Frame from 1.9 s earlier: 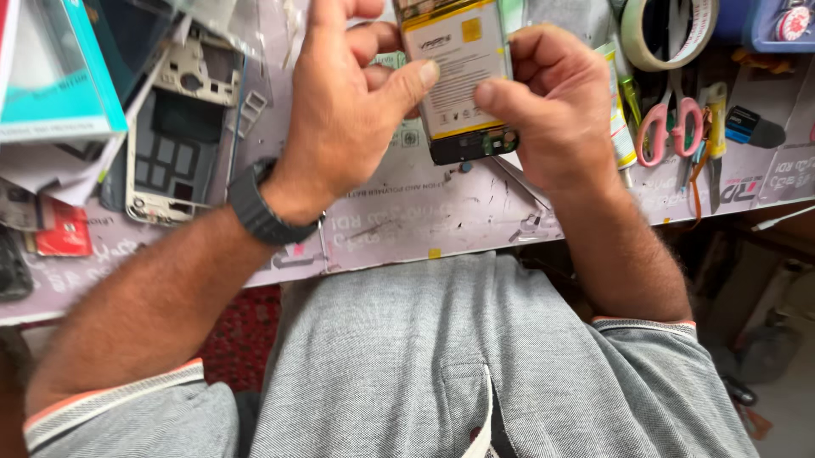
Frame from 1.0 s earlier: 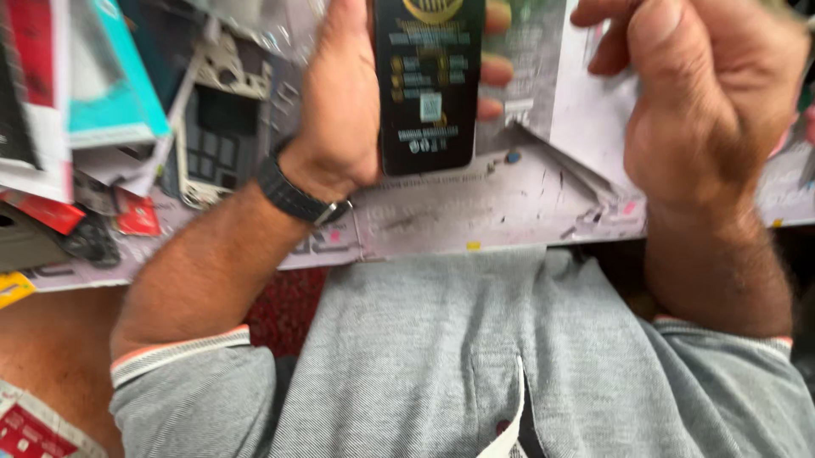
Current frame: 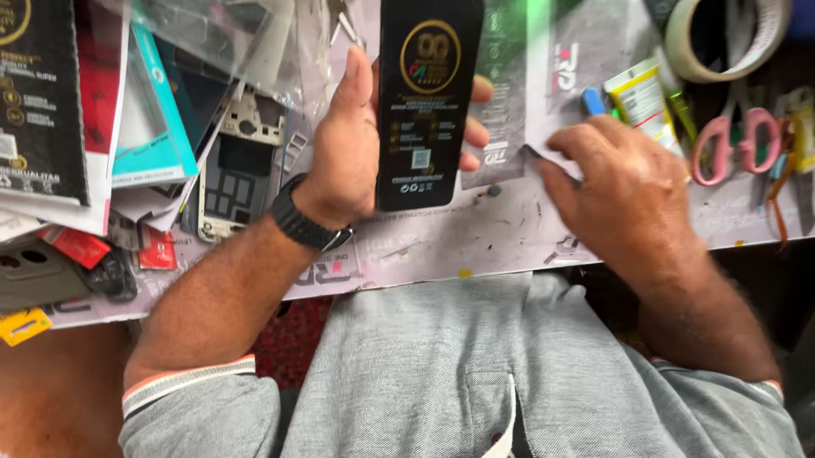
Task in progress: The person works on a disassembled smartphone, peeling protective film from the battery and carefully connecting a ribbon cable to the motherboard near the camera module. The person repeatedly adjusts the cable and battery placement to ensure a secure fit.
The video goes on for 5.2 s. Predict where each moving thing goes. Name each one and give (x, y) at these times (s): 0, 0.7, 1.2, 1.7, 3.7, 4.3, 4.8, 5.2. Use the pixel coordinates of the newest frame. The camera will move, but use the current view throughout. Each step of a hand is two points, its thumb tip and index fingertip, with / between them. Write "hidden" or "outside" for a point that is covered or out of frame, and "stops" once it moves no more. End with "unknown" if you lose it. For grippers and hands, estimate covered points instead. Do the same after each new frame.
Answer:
opened smartphone with exposed battery: (425, 92) (477, 99) (484, 112) (474, 148) hidden (465, 145) (465, 153) (465, 160)
small round blue sensor with ribbon cable: (493, 191) hidden hidden hidden hidden (499, 173) (505, 159) (510, 145)
left hand: (346, 48)/(460, 67) (445, 115)/(430, 73) (432, 113)/(444, 64) (446, 159)/(438, 126) unknown
right hand: (541, 163)/(557, 147) (492, 135)/(494, 107) (511, 133)/(497, 110) (536, 109)/(543, 94) (481, 153)/(482, 148) (508, 175)/(507, 170) (507, 233)/(504, 200) (516, 239)/(521, 232)

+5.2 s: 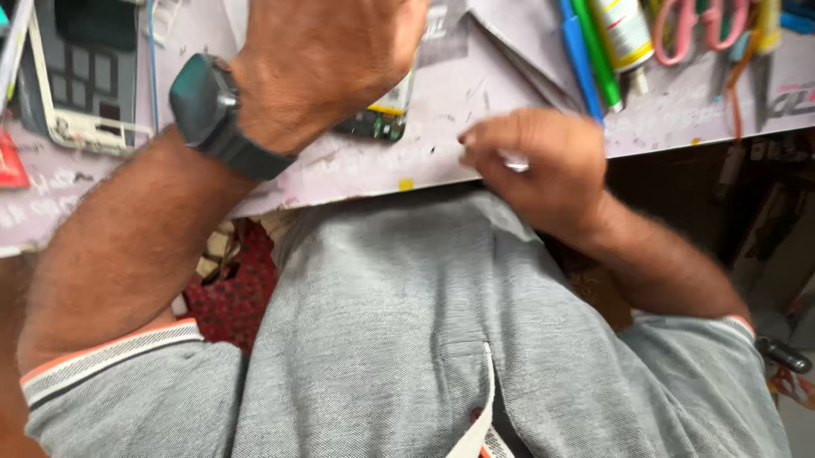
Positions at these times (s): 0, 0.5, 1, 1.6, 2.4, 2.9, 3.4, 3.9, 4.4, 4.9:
opened smartphone with exposed battery: (402, 46) (403, 55) (403, 55) (403, 55) (382, 22) (383, 33) (404, 32) (411, 19) stops
small round blue sensor with ribbon cable: (461, 15) outside outside outside (402, 48) (433, 51) outside outside outside outside
right hand: (467, 150)/(473, 139) outside outside outside (420, 64)/(420, 39) (446, 62)/(452, 34) outside outside outside outside

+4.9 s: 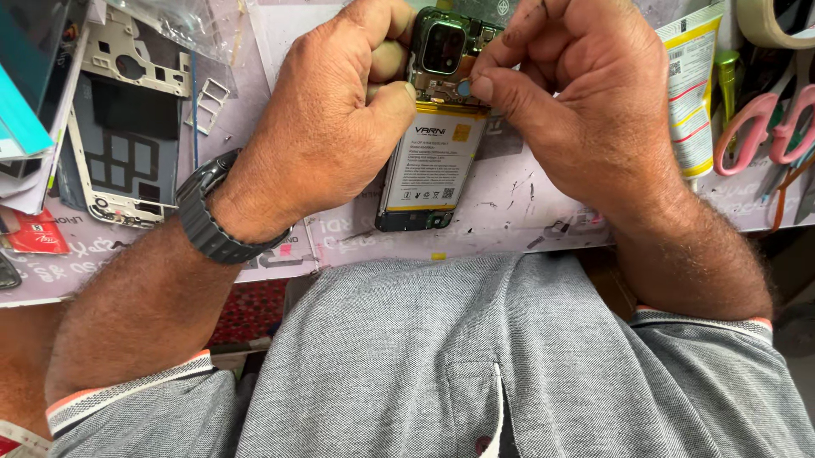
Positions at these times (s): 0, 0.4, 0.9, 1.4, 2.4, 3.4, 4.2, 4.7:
left hand: (395, 86)/(418, 54) (396, 85)/(415, 56) (401, 87)/(413, 54) (423, 81)/(423, 42) (413, 86)/(409, 59) (416, 87)/(416, 55) stops
right hand: (481, 78)/(511, 42) (485, 86)/(512, 45) (479, 84)/(512, 49) (471, 80)/(501, 43) (459, 91)/(479, 7) (463, 87)/(485, 10) stops

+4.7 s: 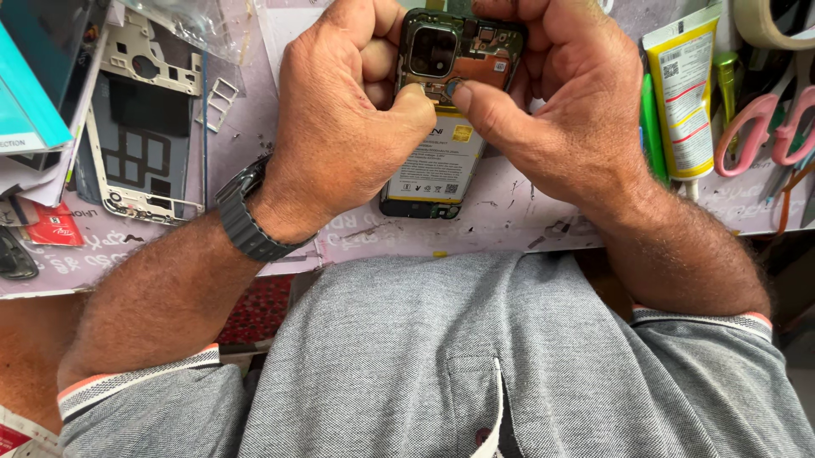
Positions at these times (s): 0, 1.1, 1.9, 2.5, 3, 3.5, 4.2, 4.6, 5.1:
left hand: (420, 81)/(418, 52) (416, 88)/(414, 60) (421, 79)/(416, 59) (409, 63)/(406, 42) (402, 59)/(409, 40) (404, 60)/(416, 44) (407, 63)/(414, 43) (417, 67)/(412, 45) (417, 73)/(407, 43)
right hand: (460, 92)/(485, 14) (461, 90)/(486, 11) (459, 95)/(485, 12) (459, 77)/(457, 47) (458, 78)/(465, 60) (459, 77)/(471, 64) (461, 78)/(471, 66) (460, 78)/(470, 65) (460, 87)/(470, 74)

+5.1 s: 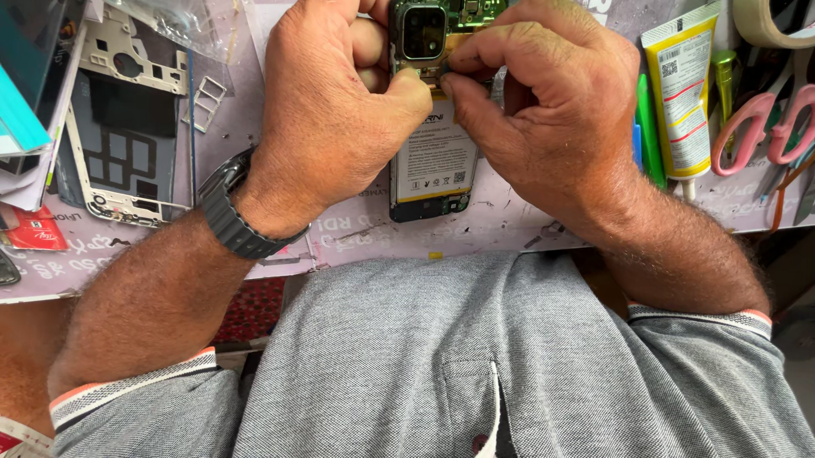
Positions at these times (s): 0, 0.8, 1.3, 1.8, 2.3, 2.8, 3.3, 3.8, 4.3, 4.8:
left hand: (415, 65)/(405, 33) (411, 69)/(401, 18) (409, 63)/(402, 22) (390, 61)/(400, 18) (390, 61)/(402, 20) (385, 65)/(404, 21) (391, 63)/(404, 22) (414, 66)/(402, 29) stops

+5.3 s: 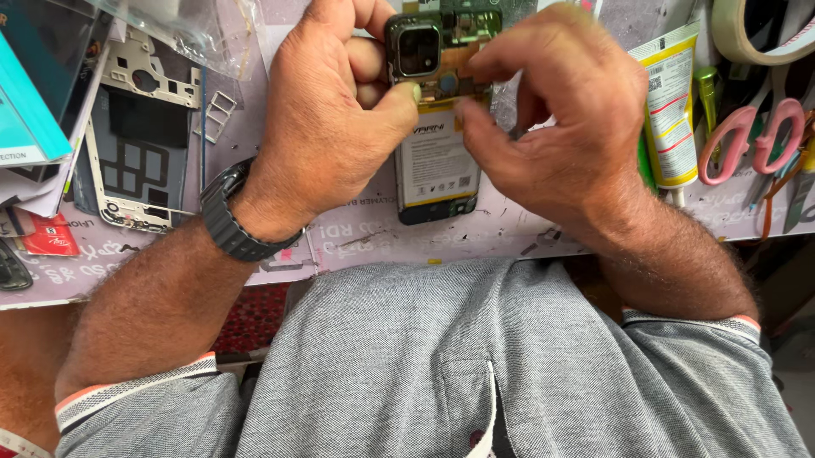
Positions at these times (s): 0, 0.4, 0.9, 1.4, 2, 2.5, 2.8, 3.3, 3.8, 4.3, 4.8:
opened smartphone with exposed battery: (438, 117) (454, 106) (454, 109) (452, 113) (454, 114) (452, 112) (449, 108) stops
small round blue sensor with ribbon cable: (448, 84) (456, 69) (449, 75) (458, 72) (461, 73) (459, 76) (453, 77) (452, 74) (453, 74) (450, 77) (447, 79)
left hand: (414, 80)/(400, 35) (425, 75)/(406, 14) (417, 82)/(415, 29) (409, 86)/(417, 30) (412, 83)/(418, 33) (419, 87)/(408, 29) (416, 85)/(406, 22) (420, 83)/(407, 23) (423, 81)/(408, 23) (422, 79)/(407, 20) (418, 81)/(398, 24)
right hand: (475, 101)/(495, 68) (462, 85)/outside (445, 80)/outside (444, 85)/outside (444, 82)/outside (438, 85)/outside (450, 88)/outside (458, 80)/outside (459, 82)/outside (460, 85)/outside (462, 84)/outside

